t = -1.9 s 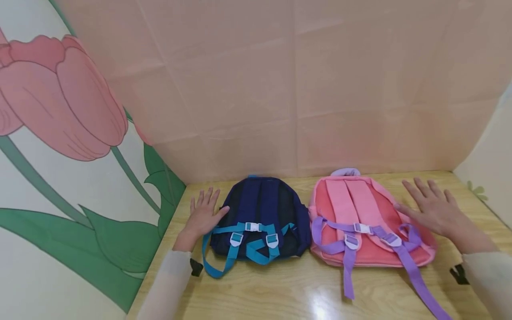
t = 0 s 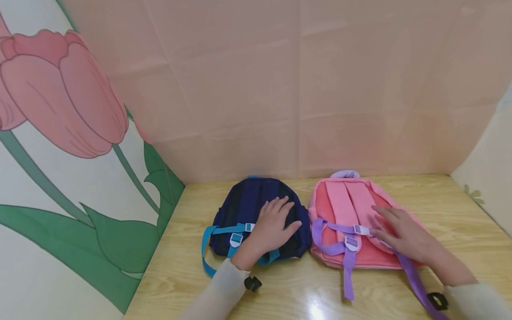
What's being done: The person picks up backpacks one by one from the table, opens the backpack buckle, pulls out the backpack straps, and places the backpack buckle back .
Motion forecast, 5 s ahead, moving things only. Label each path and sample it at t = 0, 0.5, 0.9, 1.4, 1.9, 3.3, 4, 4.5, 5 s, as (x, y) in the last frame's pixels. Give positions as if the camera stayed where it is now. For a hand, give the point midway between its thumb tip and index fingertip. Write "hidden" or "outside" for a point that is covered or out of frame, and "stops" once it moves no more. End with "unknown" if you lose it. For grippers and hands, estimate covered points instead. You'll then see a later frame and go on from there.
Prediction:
left hand: (306, 212) (328, 218) (346, 223) (364, 229) (368, 231) stops
right hand: (382, 221) (377, 227) (373, 231) (374, 233) (375, 233) (379, 228) stops

